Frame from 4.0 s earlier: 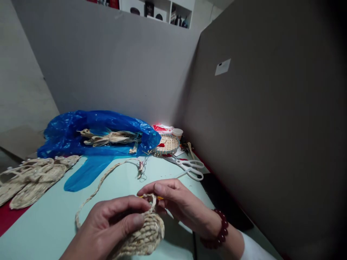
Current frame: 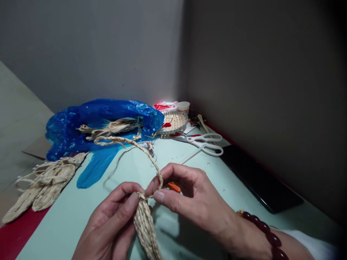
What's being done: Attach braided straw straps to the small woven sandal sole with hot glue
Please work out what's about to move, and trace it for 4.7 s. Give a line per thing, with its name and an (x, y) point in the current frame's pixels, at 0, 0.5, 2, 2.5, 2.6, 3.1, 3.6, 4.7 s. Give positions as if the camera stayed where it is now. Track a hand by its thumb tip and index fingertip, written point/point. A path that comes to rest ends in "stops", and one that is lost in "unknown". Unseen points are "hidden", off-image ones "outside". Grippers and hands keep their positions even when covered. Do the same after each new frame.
small woven sandal sole: (145, 227) (139, 227) (161, 222) (161, 223) (160, 224) (159, 218) (159, 216) (139, 194)
braided straw strap: (144, 150) (140, 151) (152, 140) (152, 139) (152, 139) (151, 140) (155, 137) (136, 135)
right hand: (149, 192)/(156, 194) (148, 199)/(151, 202) (154, 197)/(160, 185) (153, 195)/(159, 183) (152, 196)/(160, 183) (153, 195)/(158, 183) (155, 191)/(161, 179) (144, 204)/(156, 210)

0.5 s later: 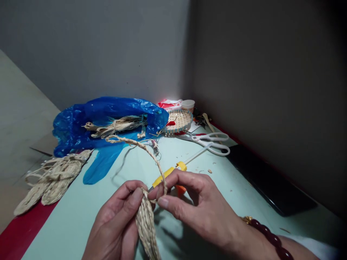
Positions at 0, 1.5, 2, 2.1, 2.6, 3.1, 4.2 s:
small woven sandal sole: (146, 225) (168, 222) (167, 223) (167, 223) (165, 217) (166, 215) (145, 192)
braided straw strap: (146, 149) (159, 138) (158, 137) (158, 137) (158, 138) (162, 135) (142, 133)
right hand: (155, 198)/(158, 201) (161, 196)/(166, 184) (159, 194)/(165, 181) (159, 195)/(166, 182) (159, 194)/(164, 182) (161, 190)/(167, 178) (150, 203)/(162, 209)

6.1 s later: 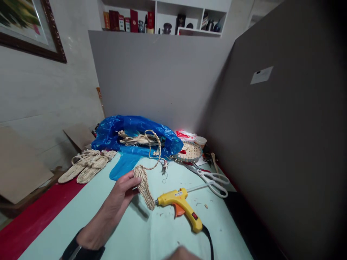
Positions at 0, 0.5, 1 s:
left hand: (146, 178)/(141, 177) (147, 173)/(143, 161) (141, 170)/(138, 158)

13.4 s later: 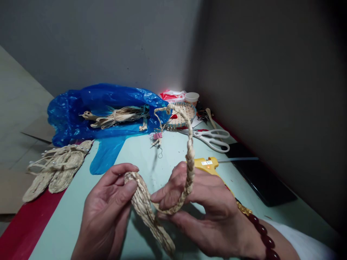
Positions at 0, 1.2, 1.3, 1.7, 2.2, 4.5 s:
small woven sandal sole: (146, 209) (141, 200) (138, 194) (137, 194) (139, 195) (142, 191)
braided straw strap: (190, 152) (213, 166) (227, 177) (236, 191) (232, 179) (172, 216)
left hand: (135, 182)/(130, 172) (135, 175)/(129, 167) (135, 174)/(126, 167) (136, 176)/(125, 171) (140, 177)/(127, 166) (136, 168)/(142, 160)
right hand: (163, 208)/(160, 221) (155, 221)/(152, 218) (148, 234)/(149, 217) (149, 235)/(145, 224) (150, 227)/(151, 215) (141, 167)/(149, 173)

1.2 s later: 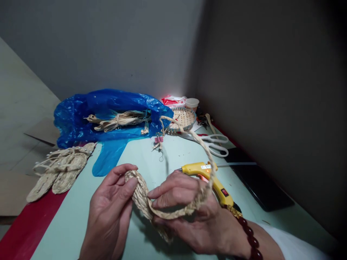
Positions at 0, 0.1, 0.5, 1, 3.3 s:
small woven sandal sole: (143, 201) (141, 194) (140, 195) (142, 195) (144, 192)
braided straw strap: (211, 170) (224, 180) (233, 193) (228, 182) (172, 218)
left hand: (138, 176)/(132, 169) (138, 175)/(129, 169) (139, 177)/(128, 173) (143, 178)/(130, 168) (138, 170)/(144, 162)
right hand: (156, 221)/(154, 218) (150, 233)/(151, 216) (151, 233)/(148, 223) (152, 226)/(153, 214) (144, 169)/(151, 175)

